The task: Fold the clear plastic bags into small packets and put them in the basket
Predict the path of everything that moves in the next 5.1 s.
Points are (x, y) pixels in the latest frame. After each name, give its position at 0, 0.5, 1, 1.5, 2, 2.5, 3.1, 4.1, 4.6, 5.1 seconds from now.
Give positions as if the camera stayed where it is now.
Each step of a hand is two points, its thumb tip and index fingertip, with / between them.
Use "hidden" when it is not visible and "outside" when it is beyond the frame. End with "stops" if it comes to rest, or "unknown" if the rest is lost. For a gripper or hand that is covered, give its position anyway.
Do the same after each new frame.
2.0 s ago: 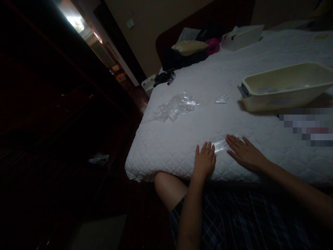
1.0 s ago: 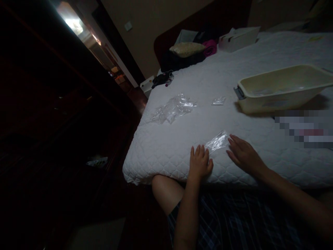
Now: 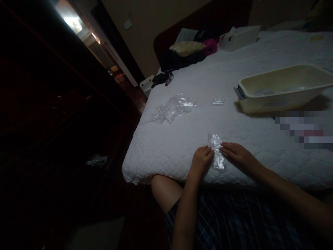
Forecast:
clear plastic bag: (216, 151) (217, 151) (217, 148) (215, 143) (215, 143) stops
left hand: (212, 156)/(215, 152) (210, 153)/(212, 149) (212, 152)/(213, 150) (211, 148)/(211, 150) (210, 148)/(210, 150) (212, 149)/(210, 151) (216, 150)/(216, 146) (216, 150)/(216, 145) (213, 154)/(217, 145) (215, 153)/(216, 148)
right hand: (227, 153)/(218, 150) (225, 154)/(218, 151) (223, 153)/(218, 151) (220, 147)/(221, 151) (220, 146)/(221, 146) (220, 147)/(220, 144) (220, 146)/(221, 146) (221, 154)/(218, 142) (220, 155)/(217, 144) (225, 154)/(218, 146)

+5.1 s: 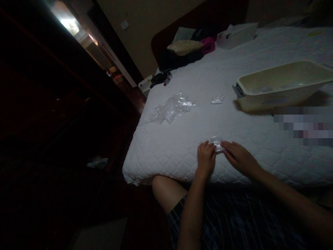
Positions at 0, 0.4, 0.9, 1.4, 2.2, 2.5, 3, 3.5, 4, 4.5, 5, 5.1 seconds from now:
clear plastic bag: (217, 144) (219, 144) (215, 147) (213, 146) (217, 146) (219, 144) (220, 145) (240, 134) (297, 89) (287, 89) (281, 94) (279, 96)
left hand: (215, 152)/(217, 147) (214, 150)/(215, 149) (208, 145)/(206, 150) (208, 145)/(207, 146) (215, 147)/(209, 142) (216, 147)/(212, 146) (215, 147)/(211, 147) (231, 138)/(231, 138) (238, 131)/(239, 126) stops
right hand: (225, 152)/(218, 145) (230, 147)/(226, 142) (235, 144)/(231, 142) (218, 142)/(217, 137) (221, 144)/(221, 144) (223, 142)/(223, 141) (223, 141)/(223, 142) (247, 128)/(246, 129) (310, 79)/(313, 75) (292, 77)/(291, 73) (291, 82)/(285, 83) (286, 87)/(283, 88)

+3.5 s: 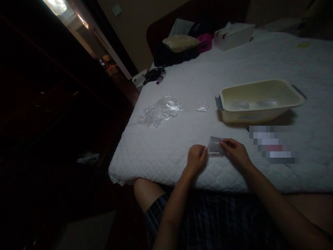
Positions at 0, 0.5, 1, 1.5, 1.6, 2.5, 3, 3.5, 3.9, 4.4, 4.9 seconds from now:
clear plastic bag: (215, 146) (268, 108) (264, 104) (258, 107) (257, 109) (264, 104) (268, 101) stops
left hand: (206, 149)/(207, 149) (215, 141)/(217, 137) (214, 141)/(216, 137) (214, 141)/(216, 137) (214, 141)/(216, 137) (214, 141)/(215, 137) (209, 150)/(209, 143) (205, 157)/(204, 150) (203, 158)/(202, 152) (197, 157)/(195, 151) (198, 157)/(195, 150)
right hand: (219, 143)/(220, 142) (276, 104)/(280, 99) (268, 95)/(268, 90) (266, 99)/(262, 99) (263, 103)/(261, 103) (248, 97)/(250, 100) (215, 139)/(212, 137) (205, 146)/(201, 141) (203, 136)/(203, 136) (200, 132)/(201, 132) (198, 120)/(200, 110)

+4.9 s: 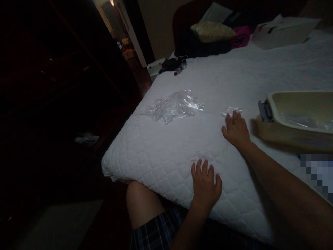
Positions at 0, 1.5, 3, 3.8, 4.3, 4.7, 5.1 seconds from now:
clear plastic bag: (232, 112) (211, 155) (220, 152) (233, 158) (236, 180) (233, 177) (227, 170)
left hand: (216, 176)/(214, 167) (216, 167)/(212, 154) (206, 163)/(206, 167) (204, 169)/(200, 156) (225, 174)/(215, 163) (210, 164)/(212, 165) (201, 162)/(203, 161)
right hand: (222, 127)/(227, 115) (224, 164)/(220, 155) (231, 162)/(229, 158) (237, 158)/(232, 157) unknown

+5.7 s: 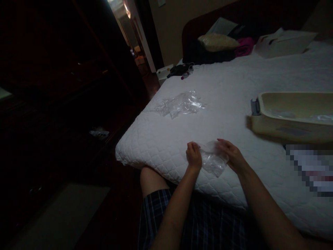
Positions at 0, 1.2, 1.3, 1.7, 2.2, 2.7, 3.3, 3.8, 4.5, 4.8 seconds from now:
clear plastic bag: (213, 157) (225, 148) (226, 148) (224, 150) (219, 152) (212, 148) (214, 143) (219, 147) (208, 147) (209, 149)
left hand: (194, 143)/(196, 146) (210, 154)/(215, 148) (212, 155)/(218, 151) (208, 151)/(211, 147) (202, 147)/(202, 144) (204, 145)/(201, 139) (208, 144)/(200, 136) (211, 143)/(208, 148) (196, 135)/(195, 140) (199, 137)/(199, 141)

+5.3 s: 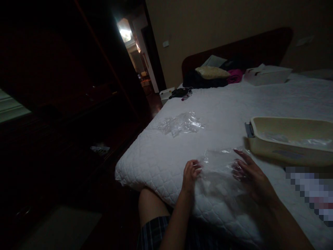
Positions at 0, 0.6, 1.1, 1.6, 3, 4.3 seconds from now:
clear plastic bag: (219, 170) (217, 186) (216, 187) (225, 182) (225, 169) (215, 164)
left hand: (193, 162)/(196, 163) (208, 166)/(206, 169) (206, 163)/(203, 165) (205, 170)/(205, 173) (198, 151)/(204, 158) (193, 158)/(193, 162)
right hand: (236, 160)/(233, 151) (226, 176)/(218, 165) (229, 166)/(226, 163) (241, 157)/(241, 160) (235, 141)/(235, 142) (218, 139)/(220, 142)

